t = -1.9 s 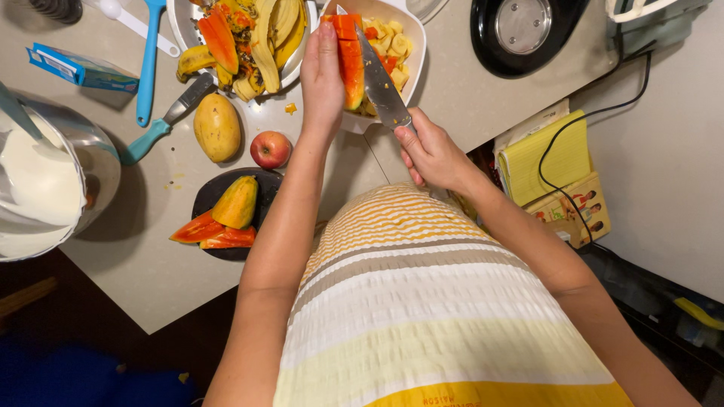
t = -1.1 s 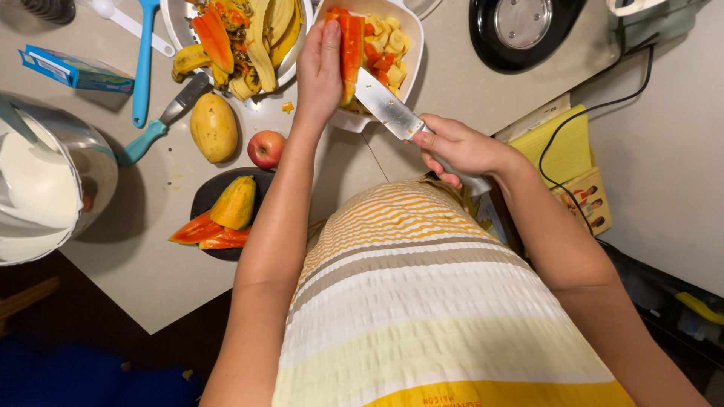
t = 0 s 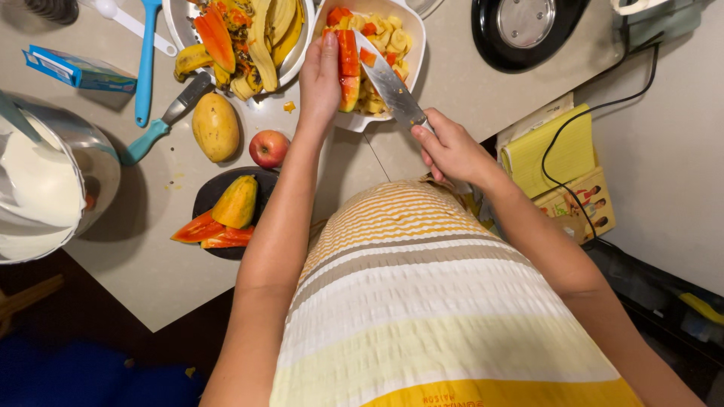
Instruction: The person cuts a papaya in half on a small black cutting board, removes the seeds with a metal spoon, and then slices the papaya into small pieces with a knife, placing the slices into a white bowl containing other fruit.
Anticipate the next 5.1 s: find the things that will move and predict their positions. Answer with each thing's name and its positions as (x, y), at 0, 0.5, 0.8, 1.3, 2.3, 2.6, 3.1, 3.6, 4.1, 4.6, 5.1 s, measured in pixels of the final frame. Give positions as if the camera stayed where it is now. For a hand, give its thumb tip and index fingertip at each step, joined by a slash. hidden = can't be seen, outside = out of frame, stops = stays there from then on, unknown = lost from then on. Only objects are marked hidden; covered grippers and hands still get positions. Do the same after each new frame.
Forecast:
large steel kitchen knife: (407, 111) (395, 119) (405, 118) (406, 114) (422, 82) (414, 72) (402, 77) (392, 87) (412, 86) (418, 86) (428, 68)
orange papaya wedge: (347, 69) (349, 66) (332, 64) (330, 52) (350, 67) (344, 58) (340, 51) (325, 63) (335, 43) stops
left hand: (330, 38)/(346, 40) (339, 46)/(342, 39) (314, 44)/(321, 34) (302, 39)/(317, 21) (344, 76)/(344, 36) (338, 72)/(329, 33) (327, 65)/(330, 33) (317, 45)/(321, 32) (323, 10)/(339, 6) (326, 7)/(346, 11) (322, 12)/(348, 16)
right hand: (413, 131)/(414, 134) (410, 127)/(396, 139) (419, 133)/(412, 143) (420, 140)/(428, 129) (442, 117)/(444, 96) (424, 104)/(422, 87) (406, 102)/(404, 87) (404, 114)/(402, 97) (443, 109)/(444, 91) (448, 109)/(451, 91) (454, 95)/(461, 76)

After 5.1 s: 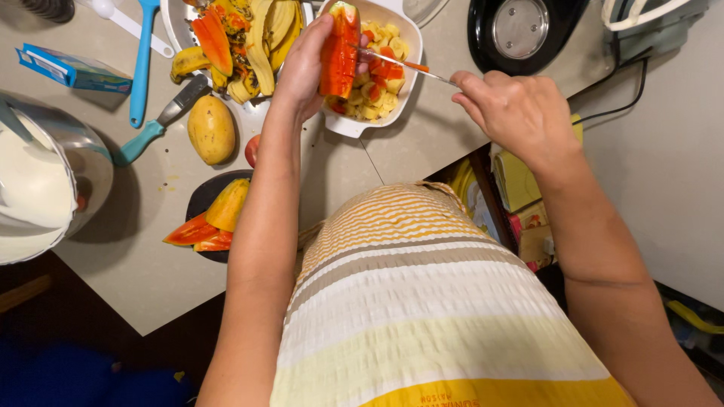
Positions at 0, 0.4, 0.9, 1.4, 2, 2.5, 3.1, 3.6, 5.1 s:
large steel kitchen knife: (430, 74) (432, 67) (429, 65) (433, 65) (422, 86) (427, 76) (412, 93) (409, 93) (393, 103)
left hand: (326, 16)/(351, 21) (330, 20)/(358, 33) (334, 20)/(355, 32) (333, 18)/(350, 35) (334, 13)/(353, 29) (321, 14)/(341, 25) stops
right hand: (455, 100)/(462, 82) (457, 94)/(465, 77) (457, 92)/(465, 76) (461, 91)/(471, 75) (435, 102)/(441, 110) (443, 98)/(454, 103) (421, 111)/(432, 109) (420, 110)/(422, 122) (404, 127)/(399, 128)

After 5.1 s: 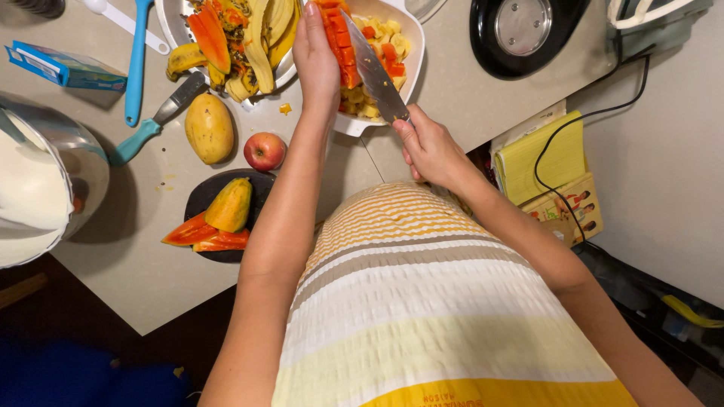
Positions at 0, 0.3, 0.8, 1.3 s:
left hand: (307, 8)/(336, 16) (317, 10)/(343, 10) (315, 20)/(339, 14) (299, 21)/outside
right hand: (399, 123)/(395, 124) (394, 118)/(383, 127) (400, 109)/(383, 127) (407, 120)/(408, 111)

